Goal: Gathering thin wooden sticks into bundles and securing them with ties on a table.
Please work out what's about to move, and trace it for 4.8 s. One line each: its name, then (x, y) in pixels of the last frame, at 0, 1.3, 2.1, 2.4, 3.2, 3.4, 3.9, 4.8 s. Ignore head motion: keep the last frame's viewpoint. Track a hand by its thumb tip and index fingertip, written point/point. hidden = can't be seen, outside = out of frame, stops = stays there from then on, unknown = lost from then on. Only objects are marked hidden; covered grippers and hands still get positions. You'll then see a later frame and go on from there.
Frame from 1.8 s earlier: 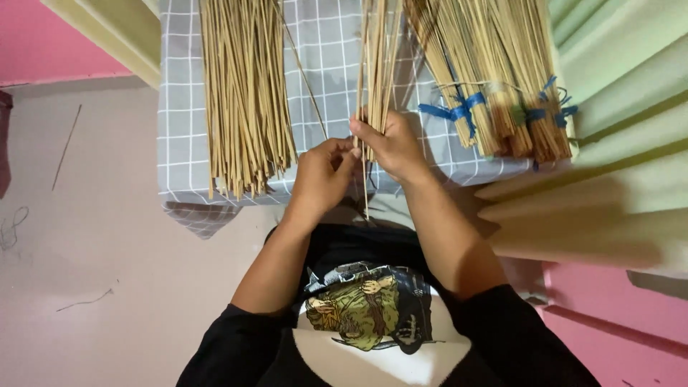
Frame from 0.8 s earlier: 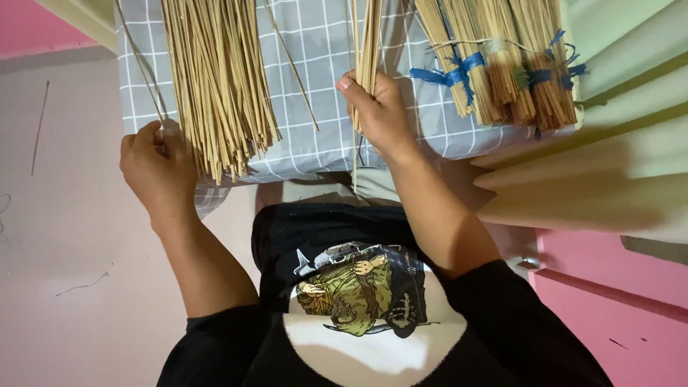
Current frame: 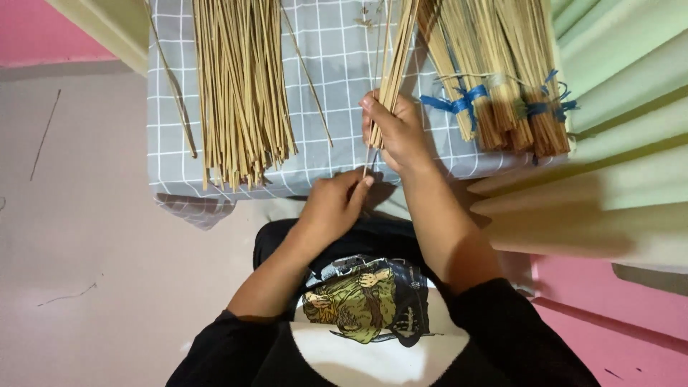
loose bunch of thin wooden sticks: (394, 62) (396, 34) (388, 19) (376, 23) (409, 13) (392, 20) (387, 20) (405, 12)
thin wooden stick: hidden hidden (366, 31) (346, 36) (196, 73) (166, 80) hidden hidden
left hand: (372, 183)/(371, 178) (214, 90)/(200, 88) (374, 150)/(373, 149) (369, 137)/(361, 133) (266, 127)/(263, 119) (191, 138)/(181, 124) (290, 136)/(286, 130) (190, 144)/(189, 142)
right hand: (365, 97)/(366, 104) (366, 97)/(362, 104) (367, 100)/(352, 101) (358, 104)/(346, 91) (376, 94)/(358, 95) (372, 95)/(353, 94) (359, 107)/(350, 96) (378, 90)/(366, 86)

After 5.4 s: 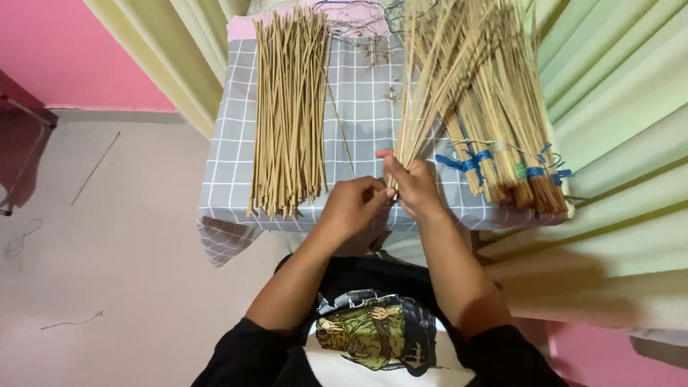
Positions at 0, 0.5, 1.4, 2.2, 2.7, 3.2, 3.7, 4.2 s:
loose bunch of thin wooden sticks: (420, 95) (425, 103) (408, 101) (414, 97) (406, 100) (412, 103) (395, 104) (408, 102)
left hand: (388, 195)/(385, 187) (306, 170)/(313, 173) (392, 199)/(394, 200) (259, 180)/(258, 176) (384, 199)/(384, 196) (261, 162)/(260, 162) (354, 170)/(357, 169) (329, 138)/(339, 135)
right hand: (389, 155)/(381, 154) (395, 153)/(383, 156) (392, 155)/(378, 161) (390, 156)/(379, 157) (383, 164)/(374, 160) (392, 157)/(376, 158) (382, 166)/(370, 175) (389, 162)/(372, 171)

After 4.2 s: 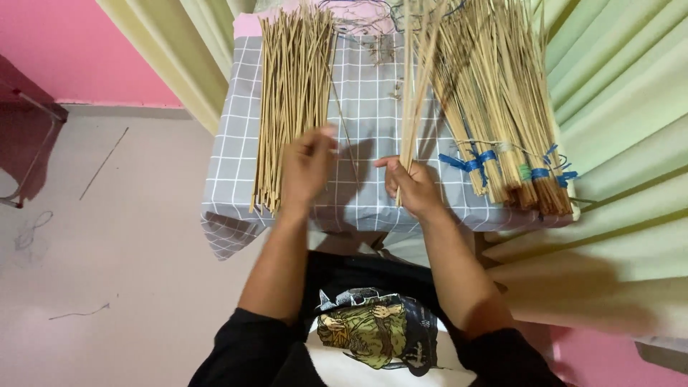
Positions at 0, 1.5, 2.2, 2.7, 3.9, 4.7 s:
left hand: (332, 133)/(342, 131) (371, 172)/(381, 170) (267, 170)/(264, 162) (387, 143)/(387, 138) (317, 155)/(316, 151) (288, 124)/(292, 128)
right hand: (392, 159)/(375, 168) (391, 160)/(375, 160) (398, 153)/(381, 148) (388, 159)/(385, 191) (396, 156)/(380, 162) (395, 158)/(383, 161)

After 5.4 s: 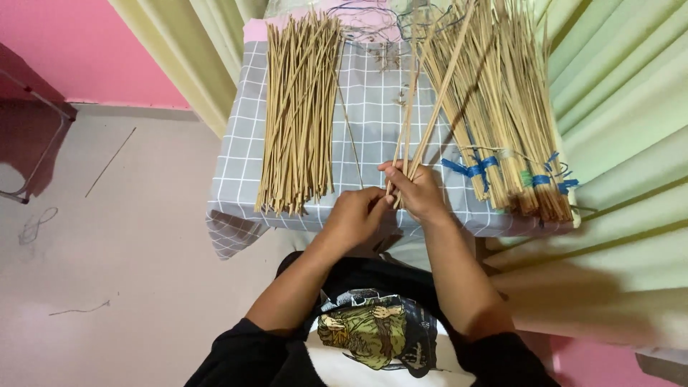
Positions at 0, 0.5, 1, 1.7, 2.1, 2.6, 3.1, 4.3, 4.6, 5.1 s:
loose bunch of thin wooden sticks: (430, 108) (427, 104) (410, 109) (414, 112) (413, 110) (415, 103) (419, 108) (417, 111) (418, 118) (414, 119)
thin wooden stick: (409, 108) (250, 99) hidden hidden hidden hidden hidden hidden hidden hidden
left hand: (386, 203)/(390, 202) (251, 161)/(250, 161) (358, 186)/(360, 181) (266, 162)/(265, 153) (263, 168)/(258, 162) (403, 192)/(407, 184) (277, 158)/(282, 151) (266, 165)/(262, 161) (368, 192)/(368, 187) (399, 186)/(401, 183)
right hand: (387, 168)/(382, 167) (416, 149)/(396, 153) (406, 154)/(394, 167) (407, 153)/(386, 159) (408, 152)/(386, 159) (410, 152)/(384, 153) (423, 150)/(398, 145) (414, 154)/(395, 152) (408, 162)/(390, 155) (399, 165)/(383, 156)

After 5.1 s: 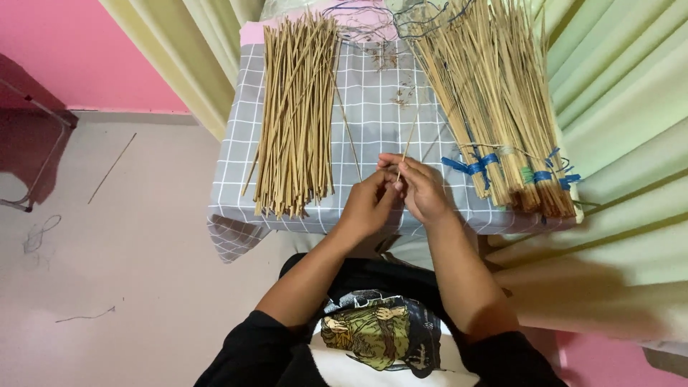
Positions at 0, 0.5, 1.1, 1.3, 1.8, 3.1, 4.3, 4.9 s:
stick bundle with pale twine: (492, 97) (492, 97) (492, 97) (492, 97) (500, 95) (492, 61) (384, 96) (377, 95)
pale twine tie: (504, 149) (504, 149) (504, 149) (504, 149) (504, 149) (508, 124) (399, 180) (395, 183)
left hand: (400, 186)/(402, 182) (251, 167)/(248, 160) (278, 161)/(263, 160) (278, 157)/(263, 155) (269, 163)/(257, 157) (341, 169)/(338, 162) (394, 181)/(393, 182) (379, 178)/(377, 175)
right hand: (400, 165)/(383, 156) (411, 155)/(390, 148) (412, 155)/(390, 149) (411, 156)/(390, 151) (509, 159)/(519, 145) (523, 144)/(532, 132) (401, 196)/(408, 172) (393, 203)/(398, 177)

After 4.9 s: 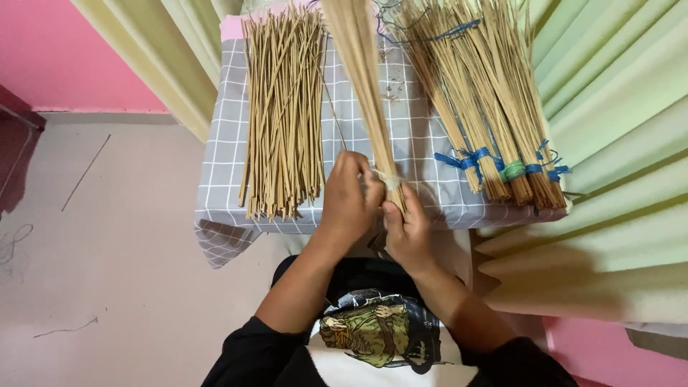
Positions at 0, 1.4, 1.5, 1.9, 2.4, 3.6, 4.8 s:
stick bundle with pale twine: (368, 91) (228, 154) (212, 156) (176, 177) (184, 165) (182, 175) (222, 127)
pale twine tie: (389, 181) (356, 205) (358, 201) (450, 209) (331, 185) hidden hidden
left hand: (372, 176)/(371, 174) (273, 156)/(292, 185) (273, 157)/(292, 186) (226, 158)/(252, 184) (234, 151)/(258, 178) (250, 172)/(270, 202) (291, 149)/(296, 180)
right hand: (387, 202)/(392, 175) (478, 193)/(450, 210) (492, 190)/(468, 207) (641, 190)/(612, 188) (653, 231)/(666, 210) (427, 236)/(416, 243) unknown

